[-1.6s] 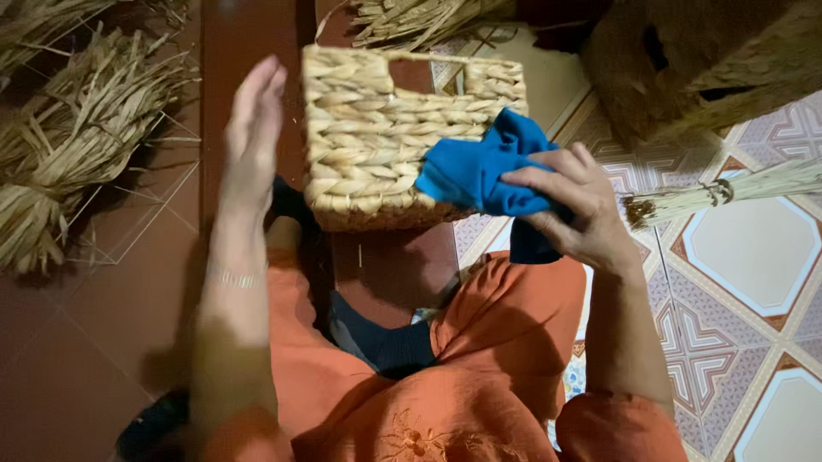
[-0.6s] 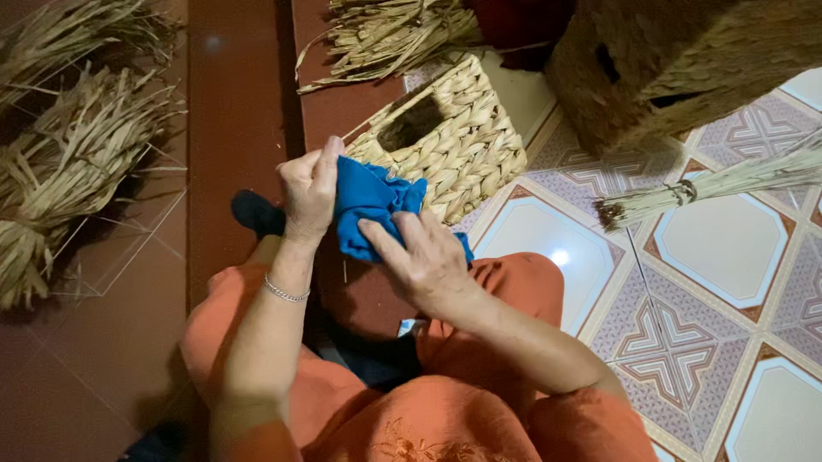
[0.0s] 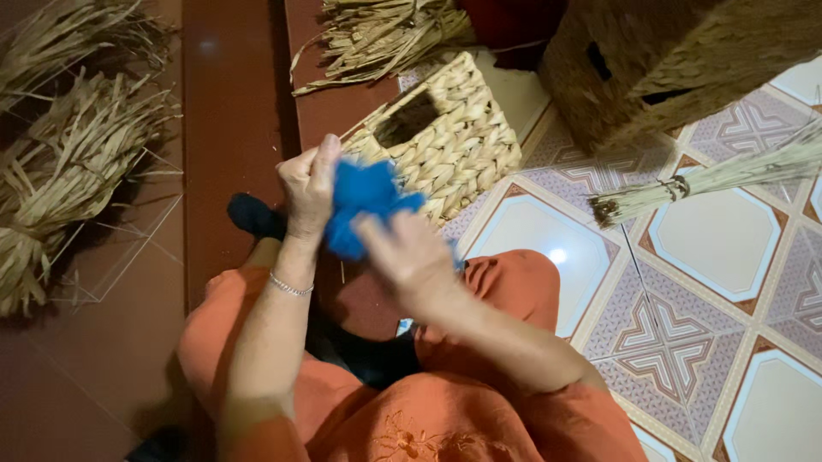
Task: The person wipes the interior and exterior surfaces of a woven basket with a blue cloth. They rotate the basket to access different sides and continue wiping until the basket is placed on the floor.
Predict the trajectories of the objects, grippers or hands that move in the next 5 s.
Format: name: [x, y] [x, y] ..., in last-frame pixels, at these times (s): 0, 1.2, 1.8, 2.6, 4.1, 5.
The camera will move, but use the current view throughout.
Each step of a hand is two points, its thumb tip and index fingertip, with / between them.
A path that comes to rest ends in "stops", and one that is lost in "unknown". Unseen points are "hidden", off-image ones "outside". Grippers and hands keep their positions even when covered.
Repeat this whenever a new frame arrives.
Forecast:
small woven basket: [426, 149] [393, 180] [400, 192] [417, 186] [408, 168] [429, 191]
blue cloth: [369, 205] [474, 96] [497, 128] [521, 137] [482, 98] [548, 171]
left hand: [331, 141]/[330, 178] [331, 150]/[344, 170] [359, 166]/[364, 191] [343, 151]/[361, 162] [325, 143]/[320, 177] [405, 193]/[376, 210]
right hand: [391, 245]/[368, 223] [488, 105]/[504, 77] [508, 147]/[518, 128] [530, 160]/[543, 137] [490, 123]/[505, 99] [567, 162]/[566, 150]

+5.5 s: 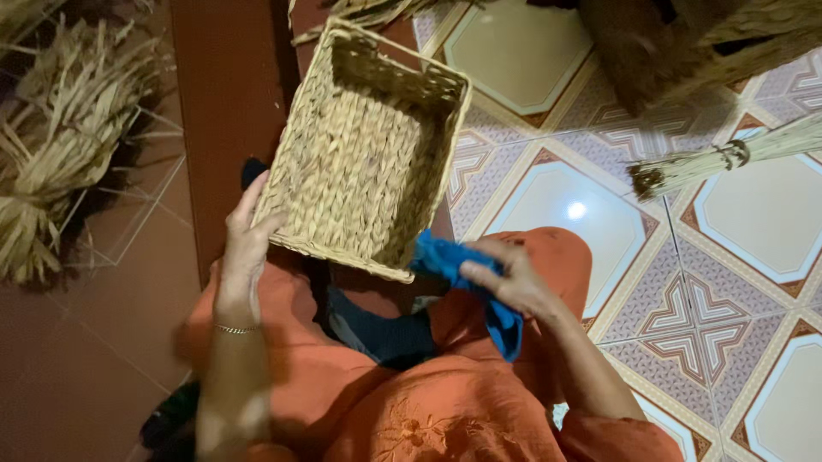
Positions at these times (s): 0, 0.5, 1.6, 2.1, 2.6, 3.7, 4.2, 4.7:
small woven basket: [363, 151] [362, 155] [353, 157] [355, 156] [360, 158] [372, 157] [366, 143] [369, 172]
blue cloth: [465, 272] [415, 171] [427, 60] [394, 250] [434, 148] [448, 38] [499, 129] [497, 181]
left hand: [285, 211]/[270, 171] [289, 221]/[279, 189] [257, 209]/[273, 195] [259, 206]/[273, 195] [291, 234]/[288, 211] [284, 207]/[274, 181] [260, 174]/[261, 151] [350, 120]/[355, 125]
right hand: [462, 270]/[459, 251] [426, 177]/[431, 153] [426, 69]/[438, 42] [399, 274]/[395, 250] [436, 158]/[442, 131] [452, 61]/[461, 20] [491, 125]/[497, 104] [497, 172]/[507, 153]

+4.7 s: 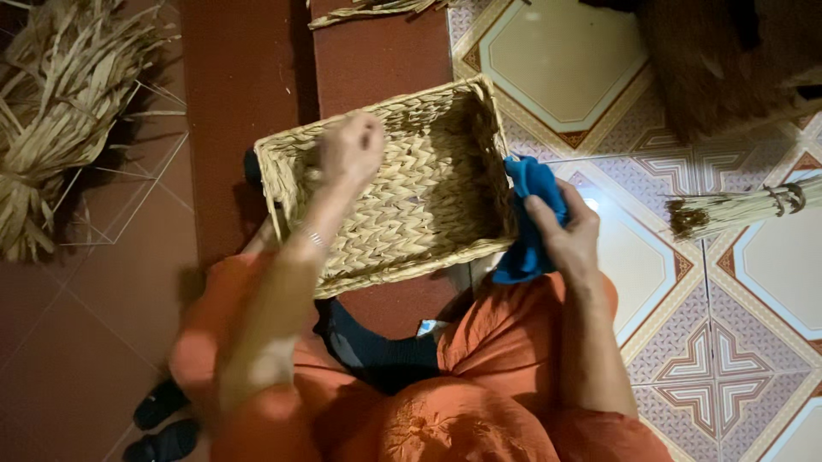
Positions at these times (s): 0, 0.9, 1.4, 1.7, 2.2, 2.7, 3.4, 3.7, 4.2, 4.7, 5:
small woven basket: [392, 186] [384, 184] [393, 185] [397, 190] [399, 157] [403, 156] [423, 154] [415, 157] [420, 159] [427, 152] [426, 152]
blue cloth: [530, 212] [524, 212] [536, 214] [545, 215] [564, 122] [556, 115] [340, 201] [426, 154] [599, 137] [584, 145] [583, 145]
left hand: [375, 124]/[379, 130] [403, 142]/[401, 159] [282, 148]/[228, 117] [282, 175]/[262, 124] [313, 226]/[282, 191] [307, 224]/[280, 188] [312, 210]/[292, 170] [297, 219]/[293, 167] [353, 221]/[330, 171] [405, 190]/[403, 165] [404, 178]/[400, 165]
right hand: [532, 204]/[544, 182] [522, 202]/[540, 181] [528, 207]/[543, 181] [542, 202]/[553, 176] [552, 132]/[592, 101] [560, 149]/[577, 118] [360, 230]/[336, 205] [458, 168]/[455, 150] [635, 124]/[632, 110] [619, 122]/[604, 108] [617, 122]/[601, 110]

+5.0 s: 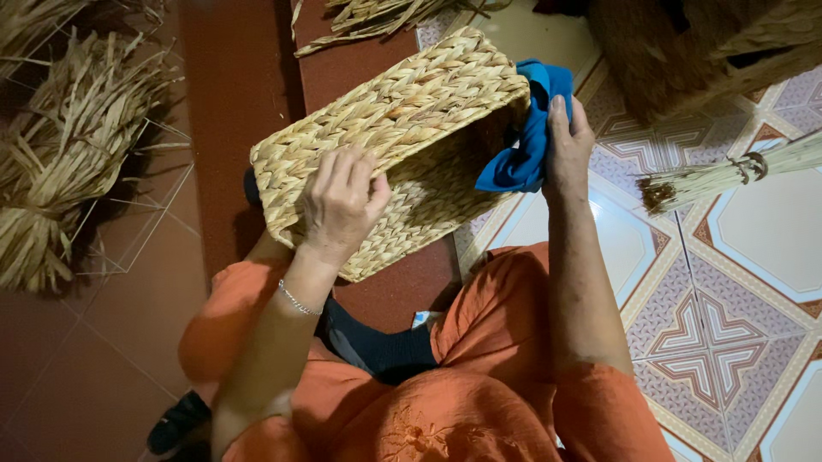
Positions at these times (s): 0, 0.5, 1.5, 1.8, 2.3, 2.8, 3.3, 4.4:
blue cloth: [536, 126] [534, 126] [530, 132] [528, 133] [528, 134] [530, 134] [528, 134] [530, 142]
left hand: [373, 170]/[367, 159] [404, 172]/[394, 152] [508, 106]/[498, 108] [500, 93]/[494, 99] [501, 122]/[502, 118] [502, 122]/[514, 106] [504, 117]/[508, 105] [512, 115]/[486, 101]
right hand: [559, 100]/[547, 93] [563, 103]/[552, 93] [559, 108]/[547, 97] [558, 108]/[546, 97] [559, 110]/[548, 98] [560, 110]/[548, 99] [558, 110]/[548, 98] [560, 120]/[549, 110]

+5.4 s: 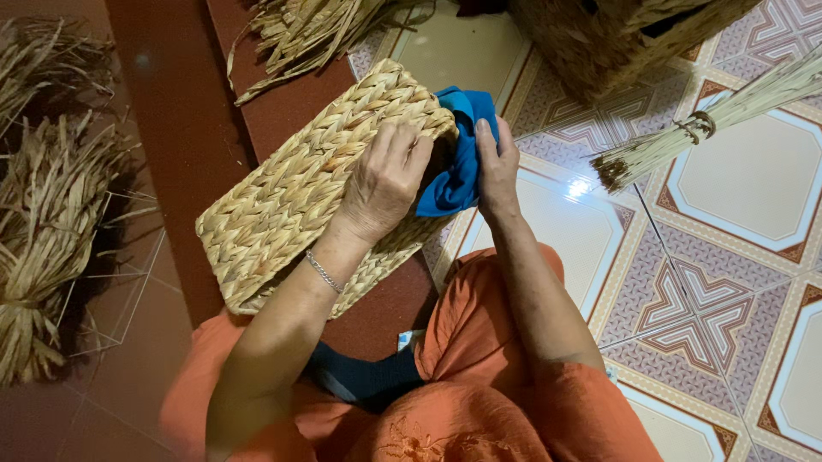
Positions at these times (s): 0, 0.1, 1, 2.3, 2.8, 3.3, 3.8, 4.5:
small woven basket: [327, 187] [328, 188] [334, 196] [327, 214] [342, 201] [337, 194] [335, 198] [336, 176]
blue cloth: [460, 149] [460, 150] [474, 170] [372, 129] [301, 193] [241, 274] [433, 102] [494, 171]
left hand: [414, 151]/[421, 140] [412, 148]/[422, 134] [393, 194]/[382, 153] [236, 253]/[226, 233] [234, 251]/[229, 231] [229, 255]/[223, 233] [235, 252]/[221, 234] [313, 279]/[233, 251]
right hand: [483, 123]/[473, 114] [482, 124]/[473, 114] [484, 138]/[479, 129] [383, 138]/[387, 120] [346, 200]/[321, 191] [280, 308]/[252, 288] [446, 116]/[453, 90] [489, 140]/[488, 128]

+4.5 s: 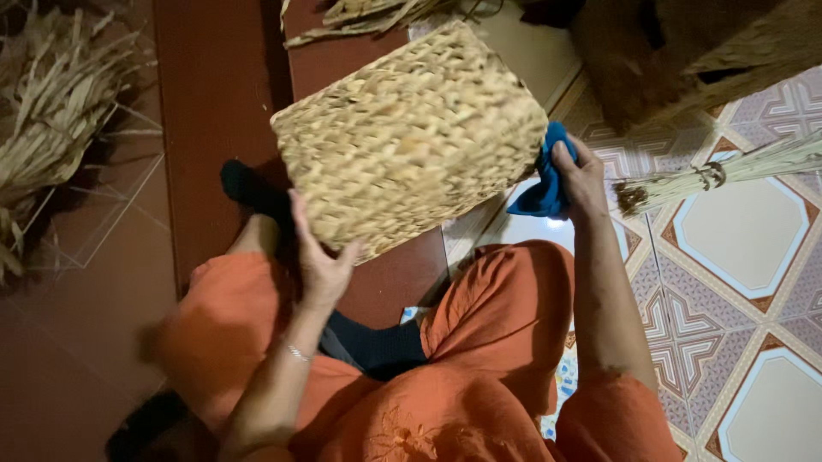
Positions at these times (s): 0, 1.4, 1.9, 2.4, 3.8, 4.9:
small woven basket: [408, 141] [405, 143] [398, 155] [407, 143] [408, 150] [424, 148]
blue cloth: [550, 177] [409, 148] [466, 104] [309, 173] [461, 133] [370, 207]
left hand: [364, 239]/[295, 191] [367, 241]/[332, 214] [369, 244]/[334, 213] [371, 247]/[330, 216] [385, 256]/[332, 219] [386, 262]/[338, 223]
right hand: [556, 147]/[554, 136] [406, 187]/[398, 160] [474, 112]/[486, 98] [342, 188]/[318, 174] [465, 168]/[464, 139] [379, 250]/[369, 221]

